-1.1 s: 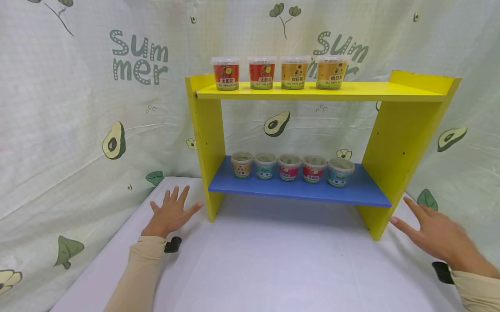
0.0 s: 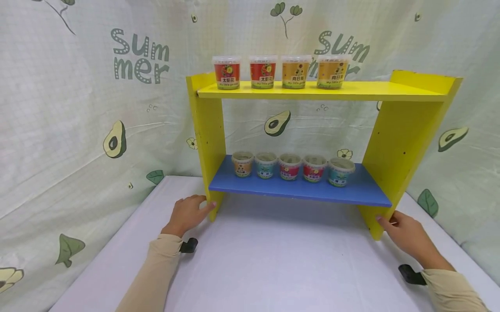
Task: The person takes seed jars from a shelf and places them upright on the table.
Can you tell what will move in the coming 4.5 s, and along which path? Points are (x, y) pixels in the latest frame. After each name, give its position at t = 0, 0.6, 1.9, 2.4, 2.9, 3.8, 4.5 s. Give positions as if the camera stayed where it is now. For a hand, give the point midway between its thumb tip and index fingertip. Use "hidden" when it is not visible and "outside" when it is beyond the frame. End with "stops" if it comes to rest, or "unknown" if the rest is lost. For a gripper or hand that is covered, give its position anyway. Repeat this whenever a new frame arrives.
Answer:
left hand: (210, 204) (211, 210) (208, 210) (209, 210) (209, 211) (205, 193) (216, 181)

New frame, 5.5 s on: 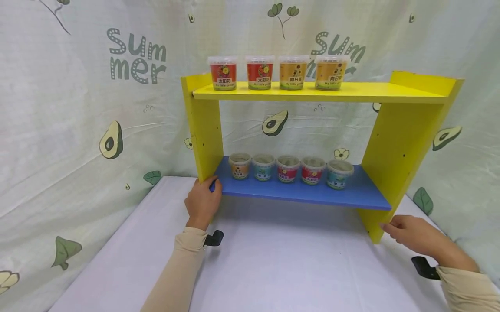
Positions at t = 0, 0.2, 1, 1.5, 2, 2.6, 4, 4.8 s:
right hand: (389, 233) (385, 230) (367, 199) (364, 181) (361, 176) (359, 172) (368, 144) (377, 122)

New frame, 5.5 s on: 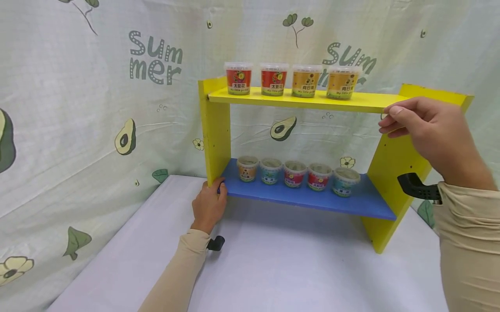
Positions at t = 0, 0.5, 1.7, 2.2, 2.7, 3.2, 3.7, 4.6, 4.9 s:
yellow-label seed jar: (342, 82) (342, 82) (342, 82) (342, 82) (341, 83) (342, 83) (347, 77) (361, 73) (356, 80)
right hand: (393, 112) (396, 105) (385, 72) (355, 71) (347, 76) (345, 77) (352, 71) (372, 66) (368, 72)

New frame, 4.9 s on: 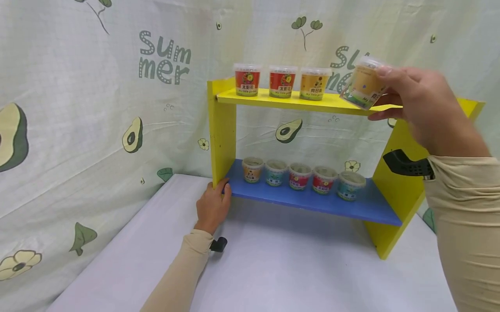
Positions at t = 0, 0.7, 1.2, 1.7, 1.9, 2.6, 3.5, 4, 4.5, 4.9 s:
yellow-label seed jar: (366, 83) (341, 122) (311, 159) (293, 190) (290, 192) (273, 208) (260, 217) (252, 225) (248, 227) (245, 230)
right hand: (378, 76) (354, 112) (323, 150) (302, 183) (298, 185) (278, 203) (264, 217) (256, 223) (249, 224) (243, 225)

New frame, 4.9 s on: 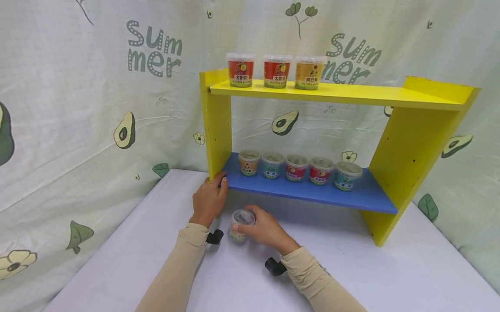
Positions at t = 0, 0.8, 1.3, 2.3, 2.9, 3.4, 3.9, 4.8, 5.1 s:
right hand: (240, 219) (238, 227) (239, 226) (259, 210) (265, 205) (271, 202) (276, 199) (298, 152) (310, 129)

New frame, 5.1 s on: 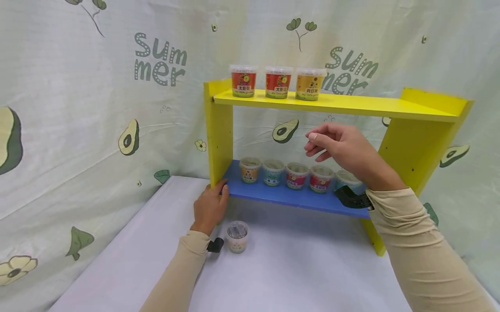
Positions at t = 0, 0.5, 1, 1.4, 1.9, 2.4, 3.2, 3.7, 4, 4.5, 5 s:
right hand: (310, 137) (320, 115) (346, 70) (343, 65) (335, 64) (325, 66) (317, 69) (313, 70) (313, 71) (318, 68) (320, 66)

